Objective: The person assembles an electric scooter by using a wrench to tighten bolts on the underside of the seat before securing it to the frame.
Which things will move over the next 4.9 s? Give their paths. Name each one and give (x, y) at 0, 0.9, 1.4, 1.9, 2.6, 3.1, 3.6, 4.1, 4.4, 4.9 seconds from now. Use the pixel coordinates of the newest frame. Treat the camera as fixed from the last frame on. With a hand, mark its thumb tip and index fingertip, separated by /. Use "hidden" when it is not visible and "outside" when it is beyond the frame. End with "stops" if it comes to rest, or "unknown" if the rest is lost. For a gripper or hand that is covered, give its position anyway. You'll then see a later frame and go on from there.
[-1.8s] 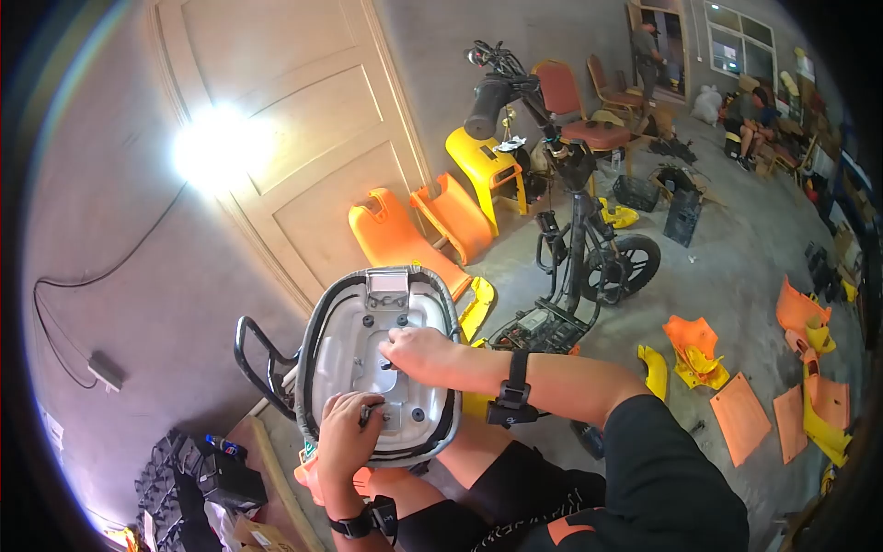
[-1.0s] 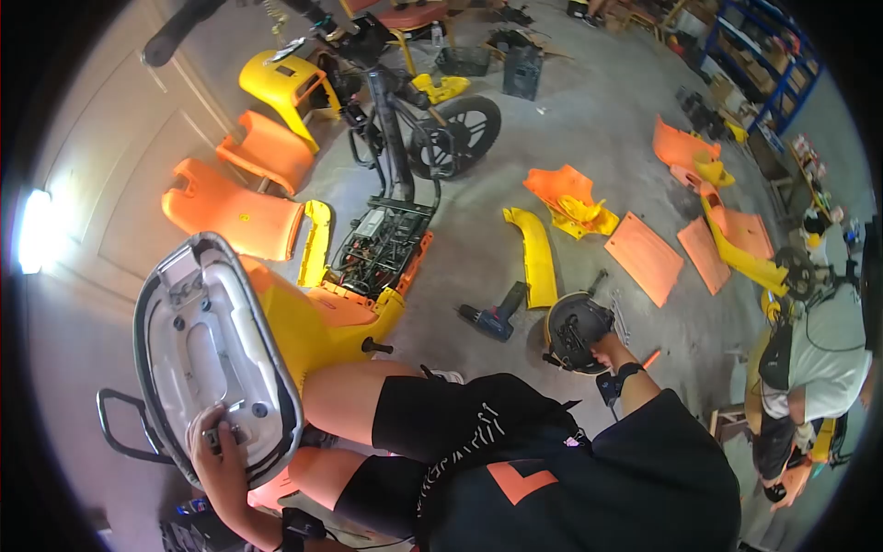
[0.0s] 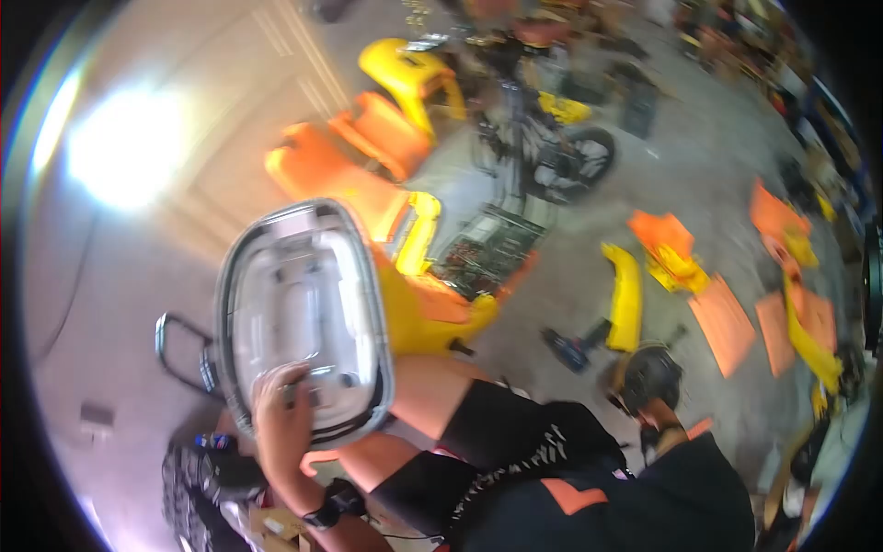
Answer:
grey scooter seat with white underside: (304, 323) (277, 341) stops
dark metal wrench: hidden (331, 371) (325, 388) (323, 395) (301, 323) (321, 343) (319, 349) (334, 358) (335, 353) (351, 359)
right hand: (636, 413)/(640, 418) (338, 376)/(332, 365) (327, 397)/(324, 381) (325, 402)/(331, 388) (303, 340)/(307, 335) (304, 311)/(318, 278) (322, 319)/(325, 296) (345, 345)/(345, 317) (345, 333)/(351, 317) (367, 346)/(385, 331)

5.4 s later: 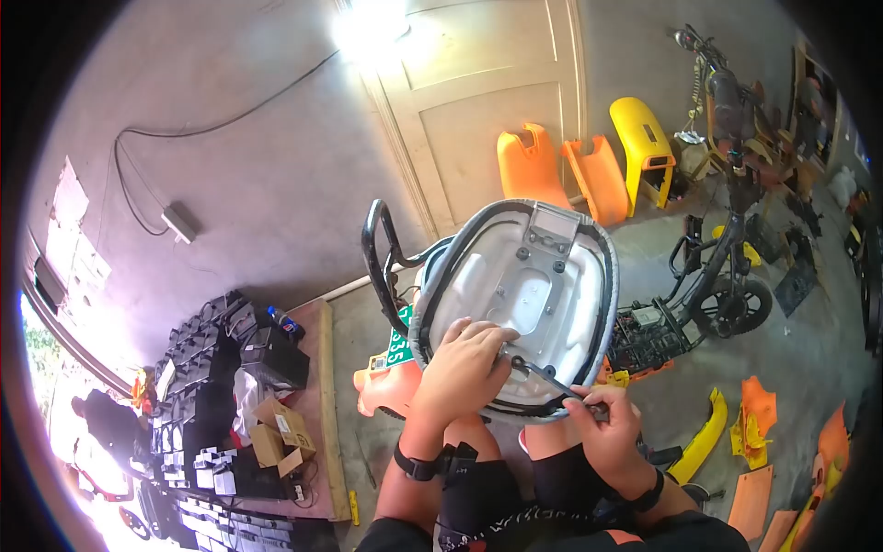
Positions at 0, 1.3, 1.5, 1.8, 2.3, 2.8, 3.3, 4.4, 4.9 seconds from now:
grey scooter seat with white underside: (519, 308) (518, 306) (513, 307) (498, 305) (497, 312) (498, 317) (494, 315) (511, 322) (495, 340)
dark metal wrench: (559, 386) (555, 390) (558, 382) (560, 369) (554, 376) (543, 366) (542, 367) (521, 316) (511, 308)
left hand: (504, 361)/(514, 337) (507, 350)/(510, 342) (506, 352)/(510, 343) (505, 347)/(505, 339) (500, 351)/(497, 331) (547, 399)/(541, 390) (530, 401)/(527, 396) (524, 420)/(524, 413) (539, 397)/(522, 388)
right hand: (565, 407)/(588, 399) (563, 403)/(577, 398) (568, 396)/(579, 392) (575, 378)/(584, 376) (561, 392)/(568, 381) (558, 378)/(572, 382) (558, 384)/(568, 380) (501, 273)/(505, 263) (485, 274)/(481, 260)

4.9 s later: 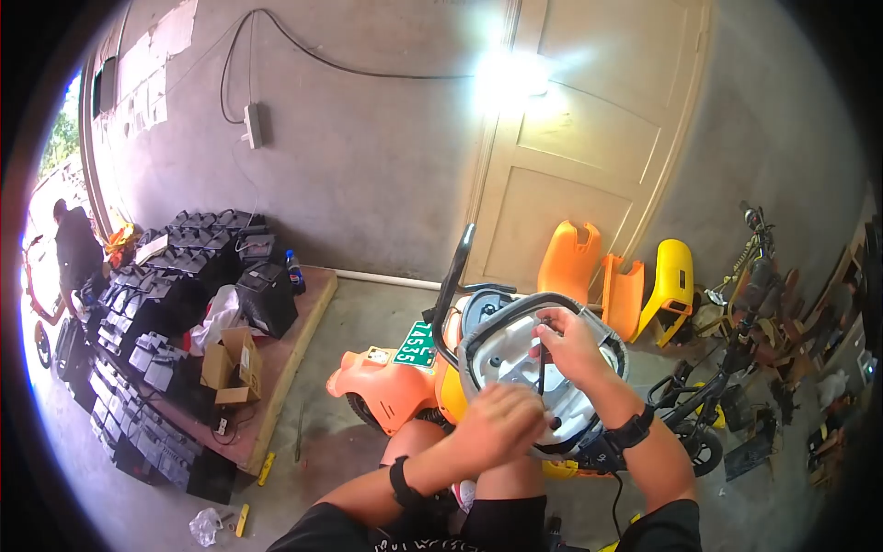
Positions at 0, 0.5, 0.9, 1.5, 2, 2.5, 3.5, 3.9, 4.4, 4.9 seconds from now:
dark metal wrench: (542, 362) (573, 371) (543, 397) (542, 400) (544, 398) (542, 409) hidden hidden hidden hidden
left hand: (555, 429)/(545, 418) (541, 375)/(534, 375) (545, 382)/(532, 381) (545, 381)/(533, 381) (547, 386)/(532, 382) (547, 388)/(531, 383) (546, 384)/(530, 381) stops
right hand: (538, 326)/(536, 314) (558, 370)/(566, 361) (530, 406)/(543, 399) (531, 407)/(542, 397) (533, 410)/(544, 400) (535, 417)/(541, 406) (529, 407)/(543, 404) (543, 417)/(539, 411) stops

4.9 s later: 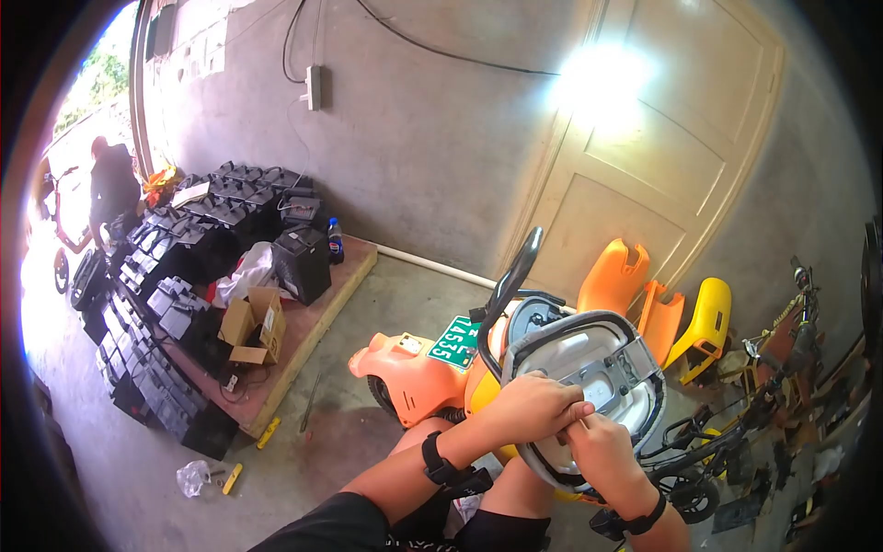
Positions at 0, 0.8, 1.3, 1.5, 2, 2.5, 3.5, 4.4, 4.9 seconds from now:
grey scooter seat with white underside: (581, 396) (583, 399) (583, 397) (587, 396) (592, 393) (599, 400) (603, 401) (582, 381) (605, 392)
left hand: (588, 410)/(570, 406) (588, 411)/(570, 406) (588, 413)/(573, 406) (585, 416)/(570, 407) (585, 418)/(571, 408) (576, 421)/(572, 408) (566, 428)/(575, 418) (623, 426)/(629, 394) (638, 434)/(645, 405)
right hand: (569, 440)/(567, 433) (560, 435)/(577, 422) (569, 437)/(589, 431) (567, 435)/(586, 423) (579, 442)/(572, 433) (658, 508)/(655, 516) outside (643, 434)/(640, 422) (614, 494)/(627, 474)

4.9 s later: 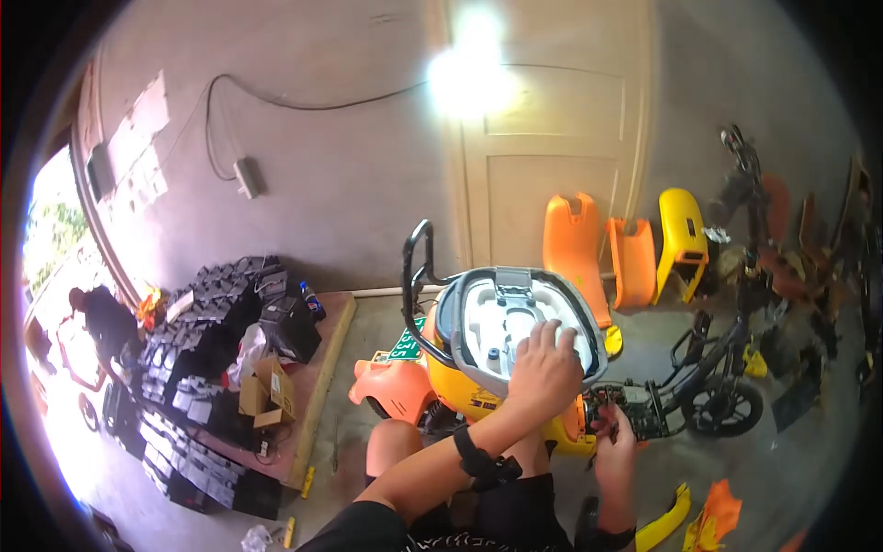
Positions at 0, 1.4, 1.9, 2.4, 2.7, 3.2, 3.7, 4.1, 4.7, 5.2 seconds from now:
grey scooter seat with white underside: (520, 331) (501, 314) (511, 316) (506, 315) (502, 314) (500, 314) (485, 315) (481, 311) (486, 313) (485, 317)
dark metal wrench: hidden (568, 363) (535, 371) (511, 370) (509, 368) (514, 363) (493, 357) (499, 356) (512, 362) (539, 328)
left hand: (576, 359)/(570, 329) (503, 347)/(509, 345) (501, 346)/(514, 337) (506, 350)/(516, 347) (501, 343)/(492, 348) (511, 364)/(492, 372) (497, 369)/(479, 367) (448, 347)/(434, 348) (467, 345)/(452, 354) (474, 346)/(469, 343)
right hand: (598, 429)/(606, 406) (600, 368)/(594, 367) (536, 403)/(535, 381) (488, 411)/(499, 388) (478, 407)/(494, 389) (484, 420)/(506, 406) (476, 423)/(487, 403) (522, 395)/(539, 394) (509, 386)/(517, 355) (554, 326)/(559, 301)

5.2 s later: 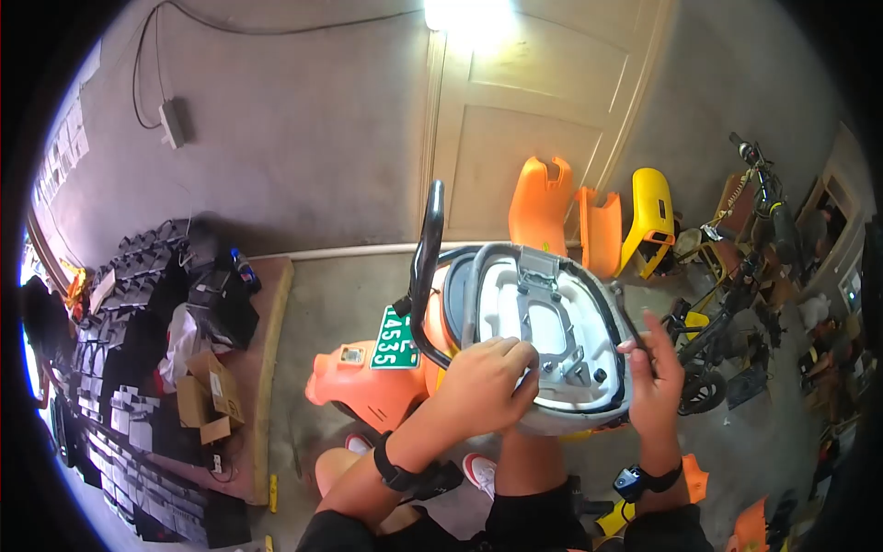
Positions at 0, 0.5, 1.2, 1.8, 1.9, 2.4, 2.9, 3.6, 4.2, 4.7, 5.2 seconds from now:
dark metal wrench: (617, 352) (591, 338) (554, 362) (510, 313) (512, 317) (512, 316) (573, 418) (564, 414) (581, 404) (592, 387) (595, 389)
left hand: (534, 374)/(524, 369) (524, 388)/(545, 362) (530, 339)/(519, 340) (492, 292)/(486, 318) (497, 295)/(484, 320) (495, 294)/(482, 319) (549, 375)/(531, 369) (520, 378)/(546, 361) (518, 378)/(544, 362) (526, 381)/(543, 361) (534, 378)/(543, 363)
right hand: (638, 352)/(641, 320) (601, 355)/(597, 338) (581, 375)/(574, 354) (542, 363)/(557, 350) (544, 371)/(556, 359) (557, 372)/(559, 362) (558, 434)/(547, 412) (545, 433)/(552, 401) (571, 429)/(585, 404) (602, 416)/(610, 393) (605, 405)/(611, 381)

